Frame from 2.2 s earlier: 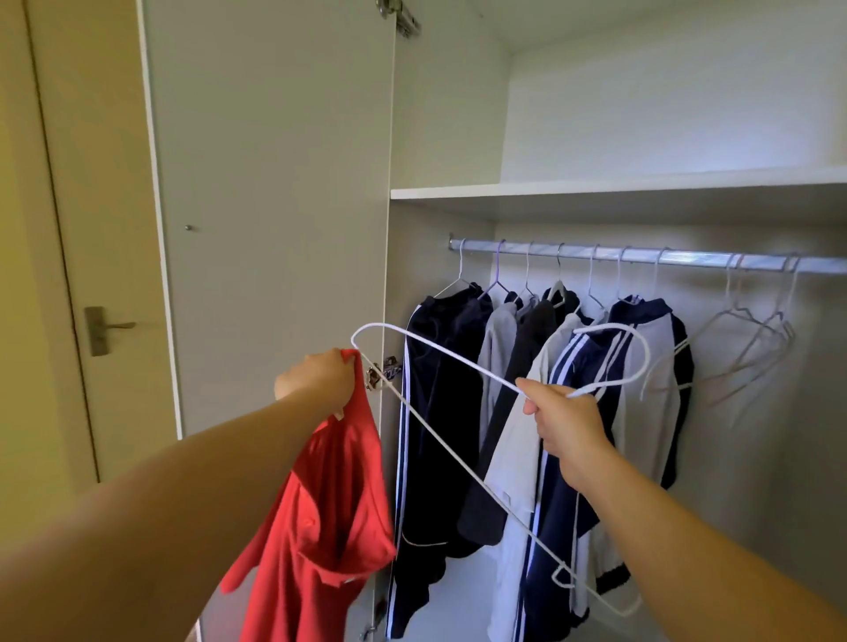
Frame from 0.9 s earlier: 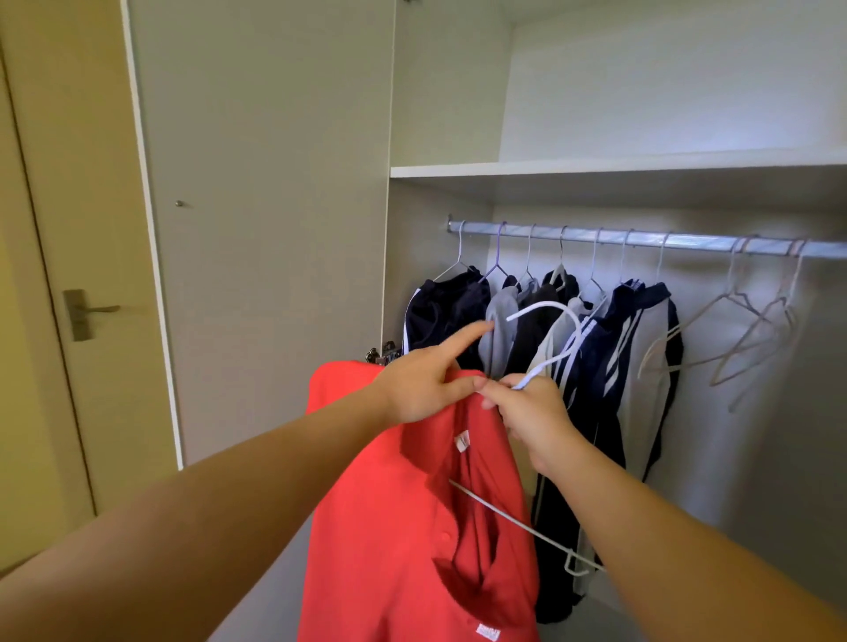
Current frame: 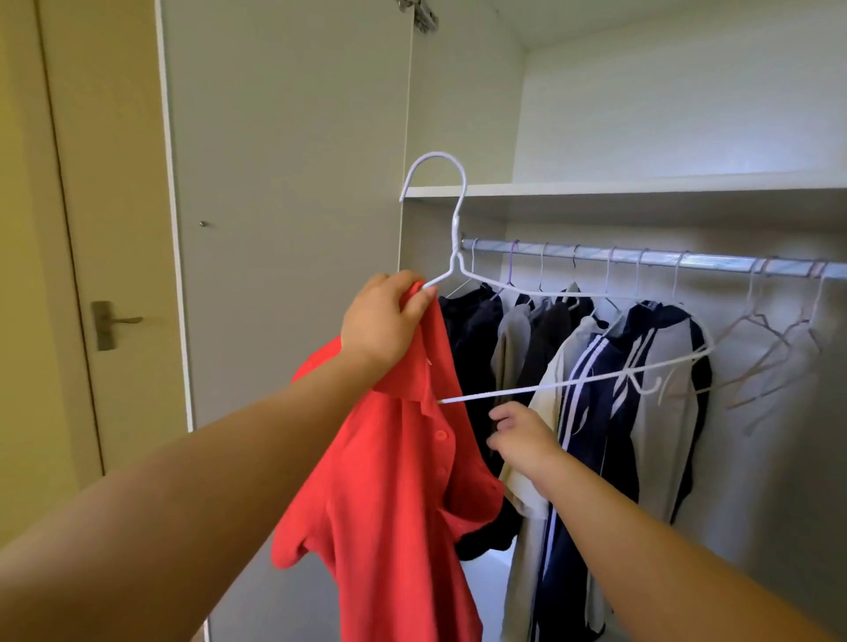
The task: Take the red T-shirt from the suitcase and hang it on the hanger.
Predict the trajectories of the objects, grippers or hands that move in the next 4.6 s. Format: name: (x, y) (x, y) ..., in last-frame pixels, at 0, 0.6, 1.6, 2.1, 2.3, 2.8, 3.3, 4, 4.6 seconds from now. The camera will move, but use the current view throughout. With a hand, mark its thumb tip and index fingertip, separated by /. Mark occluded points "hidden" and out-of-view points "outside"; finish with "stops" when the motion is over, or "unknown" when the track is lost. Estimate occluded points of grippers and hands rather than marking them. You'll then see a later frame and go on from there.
red polo T-shirt: (394, 477) (359, 460) (320, 505) (316, 529) (325, 533) (341, 530) (357, 531) (386, 525) (398, 534)
white wire hanger: (463, 311) (417, 282) (294, 348) (287, 370) (294, 381) (339, 385) (369, 394) (426, 397) (412, 378)
left hand: (425, 281)/(421, 285) (382, 251)/(385, 254) (262, 322)/(252, 316) (254, 340)/(247, 342) (271, 351)/(259, 352) (312, 350)/(307, 346) (347, 343)/(340, 342) (409, 359)/(396, 370) (376, 344)/(371, 342)
right hand: (490, 439)/(485, 413) (431, 454)/(424, 449) (476, 379)/(451, 387) (482, 407)/(483, 412) (488, 389)/(492, 399) (409, 398)/(412, 421) (426, 368)/(439, 405) (447, 386)/(456, 388) (458, 378)/(471, 390)

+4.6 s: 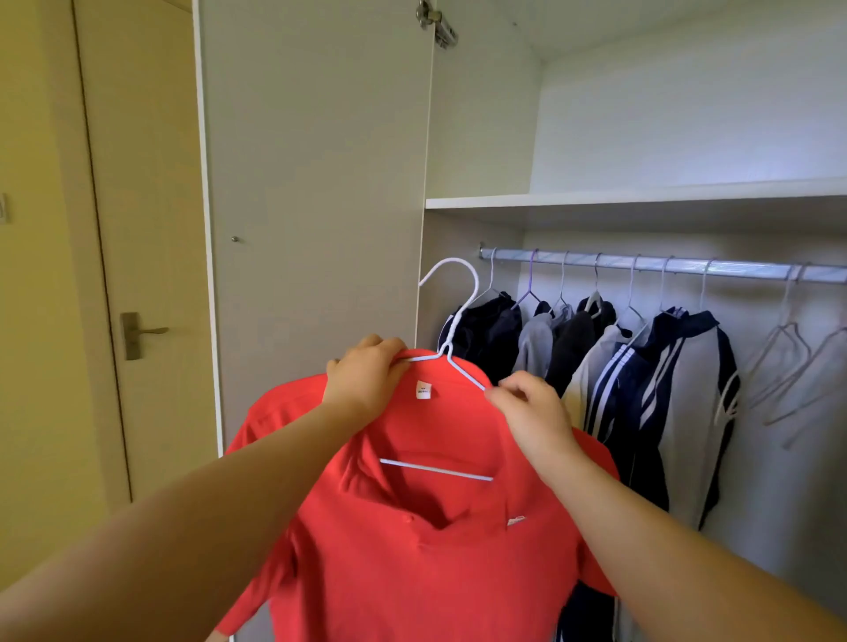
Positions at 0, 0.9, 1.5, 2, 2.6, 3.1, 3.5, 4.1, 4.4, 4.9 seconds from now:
red polo T-shirt: (430, 549) (470, 572) (541, 616) outside (821, 630) (688, 486) (677, 411) (717, 406) (719, 418) (704, 428)
white wire hanger: (441, 390) (486, 420) (558, 459) (772, 532) (780, 495) (702, 407) (715, 345) (739, 323) (737, 327) (727, 326)
left hand: (405, 356)/(399, 355) (436, 393)/(431, 369) (515, 423)/(508, 393) (652, 463)/(637, 453) (680, 453)/(672, 451) (636, 383)/(643, 390) (647, 351)/(654, 359) (674, 352)/(682, 350) (672, 361)/(691, 355) (691, 358)/(702, 353)
right hand: (487, 391)/(502, 403) (515, 385)/(512, 419) (619, 454)/(623, 484) (844, 568)/(825, 587) (783, 501)/(772, 524) (702, 399)/(706, 422) (699, 355)/(705, 366) (732, 342)/(732, 346) (738, 355)/(731, 361) (728, 359)/(722, 361)

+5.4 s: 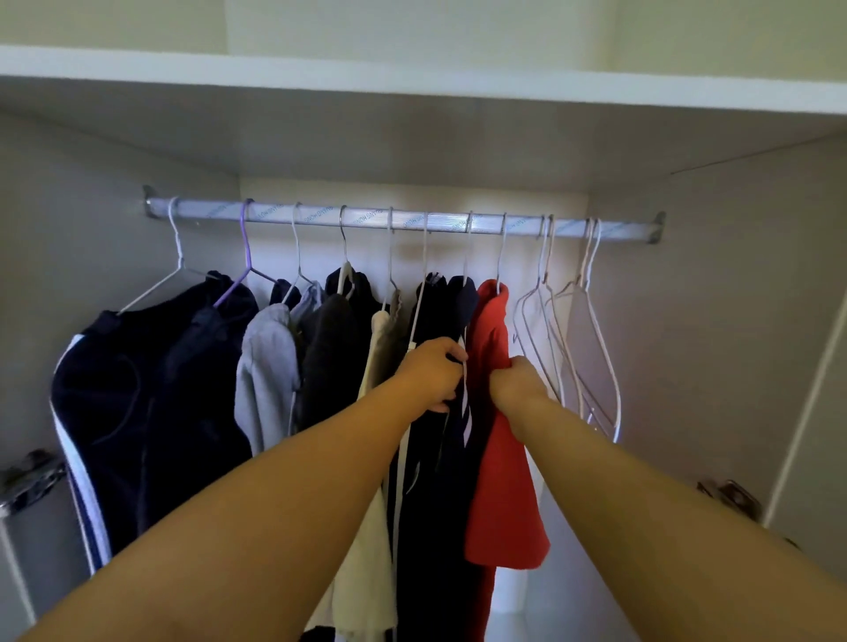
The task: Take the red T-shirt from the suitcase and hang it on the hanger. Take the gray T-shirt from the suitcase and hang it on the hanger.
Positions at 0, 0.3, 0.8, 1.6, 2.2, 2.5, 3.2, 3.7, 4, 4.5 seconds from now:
red polo T-shirt: (503, 470) (529, 543) stops
left hand: (455, 364)/(469, 356) (464, 418)/(475, 415) outside unknown
right hand: (497, 378)/(501, 367) (518, 419)/(516, 405) outside unknown

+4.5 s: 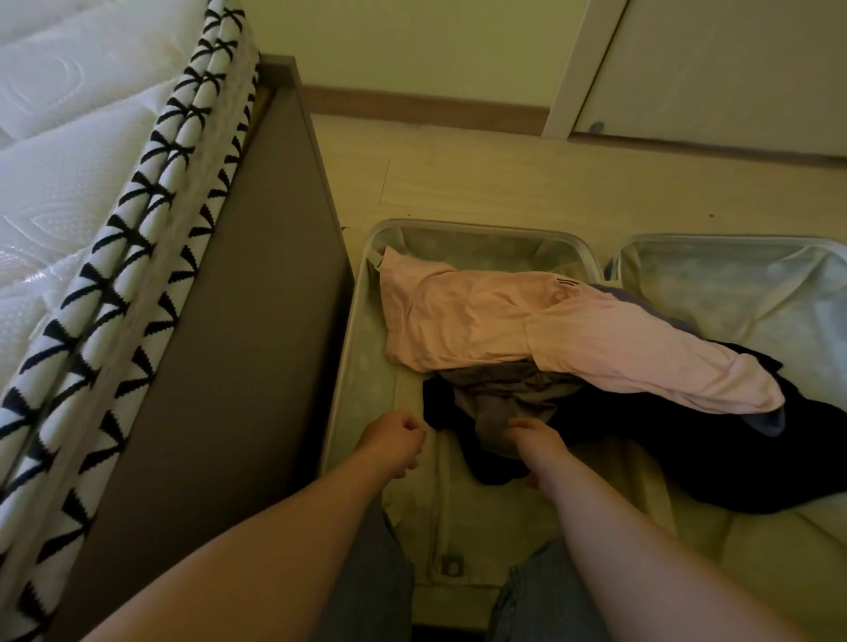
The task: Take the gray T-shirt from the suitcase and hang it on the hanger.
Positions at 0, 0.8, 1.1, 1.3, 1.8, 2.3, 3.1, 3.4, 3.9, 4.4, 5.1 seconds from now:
gray printed T-shirt: (506, 397) (499, 370) (504, 364) (518, 336) (533, 322) (606, 149) hidden hidden hidden hidden hidden
left hand: (418, 429)/(426, 434) (450, 382)/(458, 364) (457, 330)/(481, 329) (496, 281)/(526, 281) (518, 277)/(501, 261) unknown
right hand: (510, 430)/(504, 420) (475, 414)/(479, 411) (514, 364)/(553, 338) (550, 345)/(555, 317) (695, 143)/(645, 181) unknown

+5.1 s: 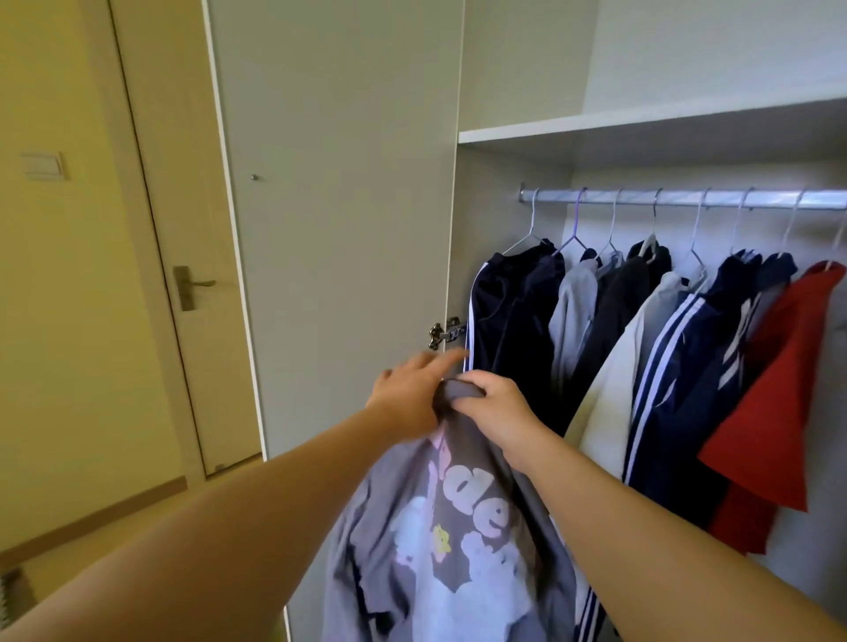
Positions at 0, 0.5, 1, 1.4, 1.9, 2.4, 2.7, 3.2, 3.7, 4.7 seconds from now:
gray printed T-shirt: (450, 529) (447, 525) (456, 526) (464, 539) (445, 519) (512, 492) (610, 514) (760, 468) (740, 417) (744, 419)
left hand: (434, 404)/(461, 350) (413, 386)/(419, 378) (468, 422)/(485, 404) (411, 370)/(427, 359) (355, 394)/(355, 407) (449, 334)/(446, 346) (576, 319)/(565, 334) (774, 310)/(789, 314) (767, 299)/(759, 308) (780, 299)/(770, 310)
right hand: (450, 399)/(441, 386) (468, 448)/(446, 428) (481, 382)/(480, 393) (508, 406)/(486, 406) (548, 359)/(557, 372) (632, 367)/(624, 378) (722, 391)/(730, 395) outside outside outside

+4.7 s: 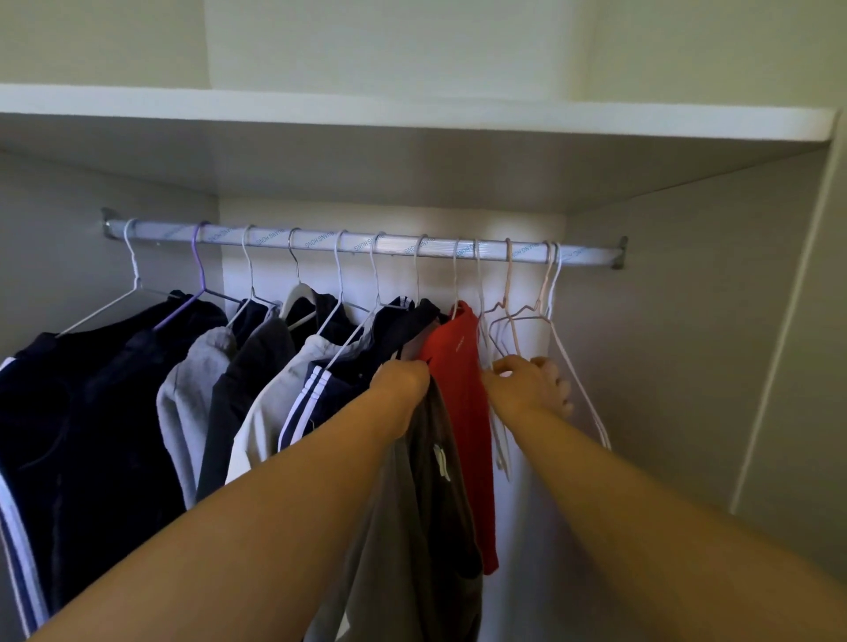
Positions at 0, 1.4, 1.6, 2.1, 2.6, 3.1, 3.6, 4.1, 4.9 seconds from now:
gray printed T-shirt: (413, 529) (396, 598) outside outside outside hidden hidden hidden hidden
white wire hanger: (490, 364) (487, 384) (488, 447) (355, 630) outside outside outside outside outside
left hand: (420, 364)/(417, 373) (404, 372)/(400, 379) (380, 422)/(376, 426) (125, 618)/(115, 571) outside unknown
right hand: (488, 367)/(491, 364) (479, 405)/(489, 424) (486, 488)/(500, 525) outside unknown

